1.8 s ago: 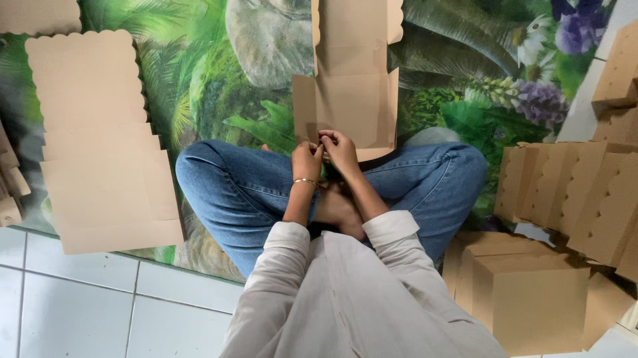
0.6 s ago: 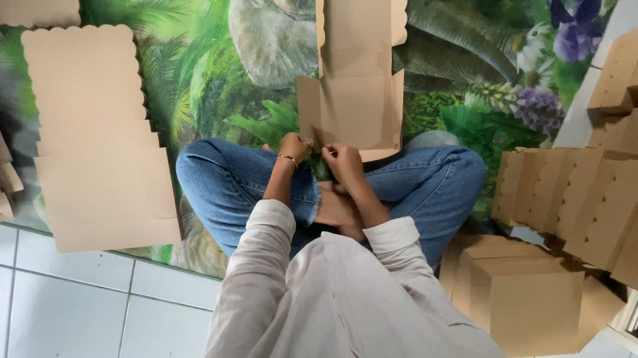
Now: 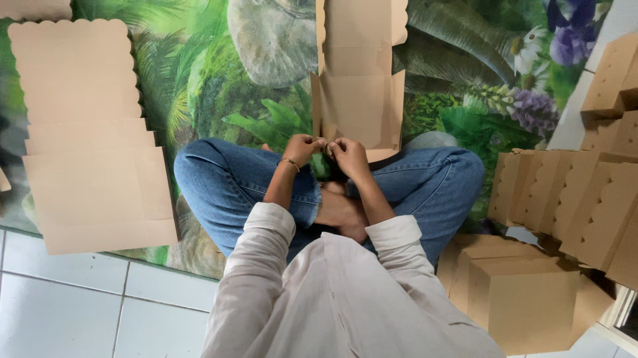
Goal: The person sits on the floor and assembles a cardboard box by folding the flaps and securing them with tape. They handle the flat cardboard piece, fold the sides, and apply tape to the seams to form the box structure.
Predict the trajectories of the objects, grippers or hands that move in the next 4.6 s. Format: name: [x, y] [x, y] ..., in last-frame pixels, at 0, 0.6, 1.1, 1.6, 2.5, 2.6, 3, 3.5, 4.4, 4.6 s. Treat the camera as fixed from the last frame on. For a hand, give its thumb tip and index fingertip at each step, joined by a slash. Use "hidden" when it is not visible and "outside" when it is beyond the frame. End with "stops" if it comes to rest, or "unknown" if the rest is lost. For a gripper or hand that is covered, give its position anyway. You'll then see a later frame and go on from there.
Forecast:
left hand: [324, 143]/[319, 145] [325, 142]/[320, 144] [322, 145]/[317, 147] [324, 145]/[321, 143] [323, 142]/[320, 144] [323, 142]/[320, 144] [323, 138]/[318, 138] [323, 129]/[310, 122] [318, 132]/[296, 116] [337, 74]/[311, 59]
right hand: [330, 144]/[330, 144] [329, 142]/[330, 142] [327, 143]/[327, 141] [327, 147]/[328, 144] [325, 142]/[326, 140] [325, 144]/[325, 141] [326, 144]/[328, 139] [320, 139]/[319, 135] [369, 99]/[371, 99] [388, 60]/[400, 67]

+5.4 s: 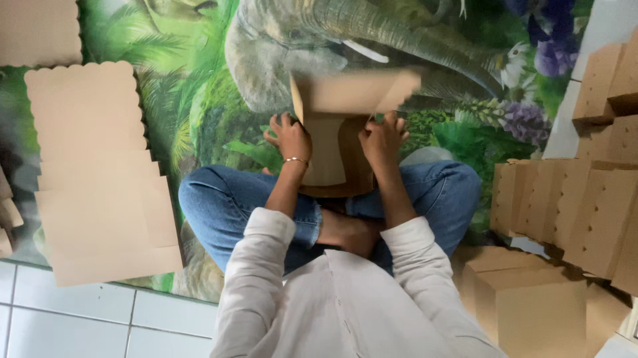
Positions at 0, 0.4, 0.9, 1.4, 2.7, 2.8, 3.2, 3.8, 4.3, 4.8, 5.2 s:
brown cardboard box with scalloped lid: [341, 121] [337, 124] [340, 103] [331, 100] [330, 100] [335, 94] [327, 102] stops
left hand: [299, 131]/[300, 130] [303, 132]/[299, 130] [300, 108]/[296, 105] [291, 99]/[282, 90] [361, 120]/[363, 117] [363, 119]/[363, 116] [352, 134]/[353, 133] [349, 129]/[349, 127] stops
right hand: [365, 132]/[370, 133] [366, 112]/[376, 96] [361, 103]/[367, 105] [373, 96]/[374, 98] [370, 117]/[370, 121] [368, 120]/[369, 123] [354, 132]/[355, 139] [351, 128]/[364, 135] [350, 130]/[358, 132] [351, 127]/[355, 130] [352, 125]/[357, 129]

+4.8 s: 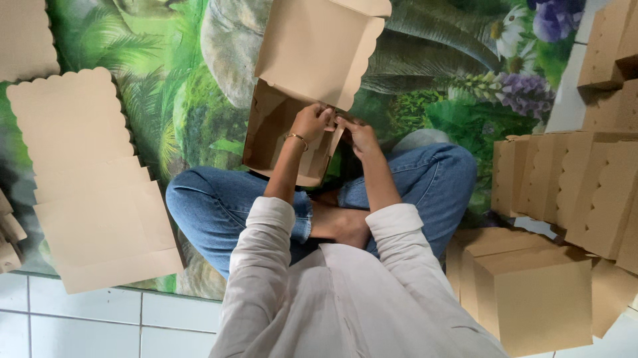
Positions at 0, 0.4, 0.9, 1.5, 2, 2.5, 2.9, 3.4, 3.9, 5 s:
left hand: [331, 114]/[329, 117] [336, 117]/[335, 115] [337, 118]/[334, 113] [341, 114]/[335, 112] [337, 114]/[334, 116] [343, 112]/[343, 116] [342, 113]/[342, 118] [276, 123]/[252, 112] [280, 137]/[279, 139] [284, 125]/[279, 128]
right hand: [332, 115]/[338, 118] [334, 113]/[341, 116] [342, 118]/[346, 118] [343, 117]/[343, 119] [338, 119]/[341, 121] [341, 114]/[343, 117] [339, 115]/[349, 122] [349, 95]/[359, 97] [281, 127]/[284, 127] [281, 131]/[282, 128]

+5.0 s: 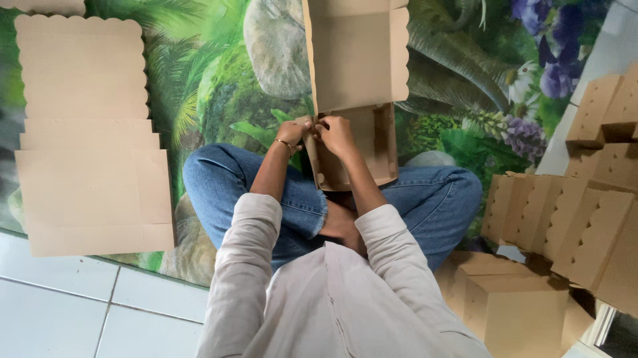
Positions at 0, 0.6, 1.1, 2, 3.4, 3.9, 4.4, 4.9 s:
right hand: [316, 126]/[316, 124] [316, 123]/[315, 122] [314, 134]/[312, 134] [306, 150]/[314, 135] [309, 145]/[311, 139] [308, 146]/[308, 136] [311, 146]/[310, 135] [312, 129]/[314, 124]

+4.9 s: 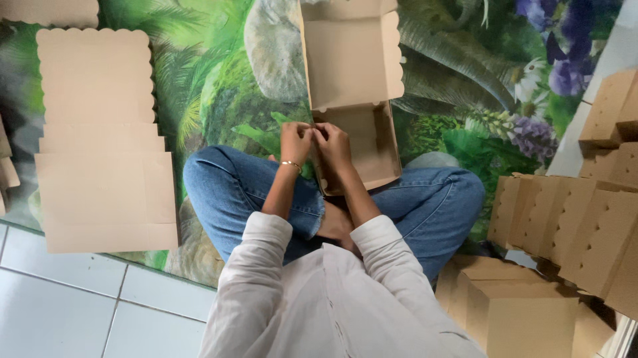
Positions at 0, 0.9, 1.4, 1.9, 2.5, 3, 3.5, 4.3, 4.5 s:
right hand: [313, 131]/[315, 125] [315, 125]/[321, 127] [315, 121]/[318, 127] [323, 122]/[320, 126] [312, 130]/[313, 126] [314, 129]/[315, 126] [312, 127]/[312, 126] [322, 124]/[320, 128] [315, 128]/[317, 128]

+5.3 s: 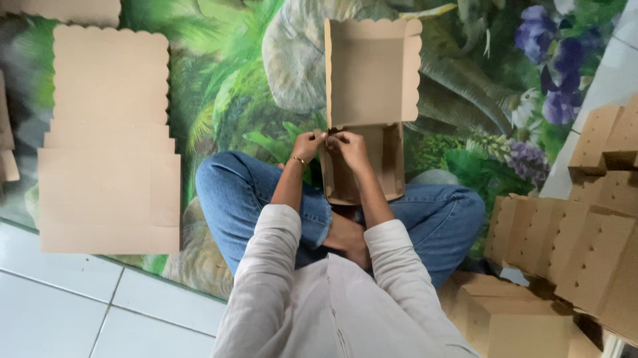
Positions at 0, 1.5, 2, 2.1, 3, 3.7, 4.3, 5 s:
left hand: [328, 136]/[325, 138] [327, 132]/[321, 132] [324, 133]/[318, 134] [324, 133]/[320, 134] [325, 131]/[318, 133] [326, 132]/[322, 133] [320, 129]/[319, 131] [328, 132]/[318, 122]

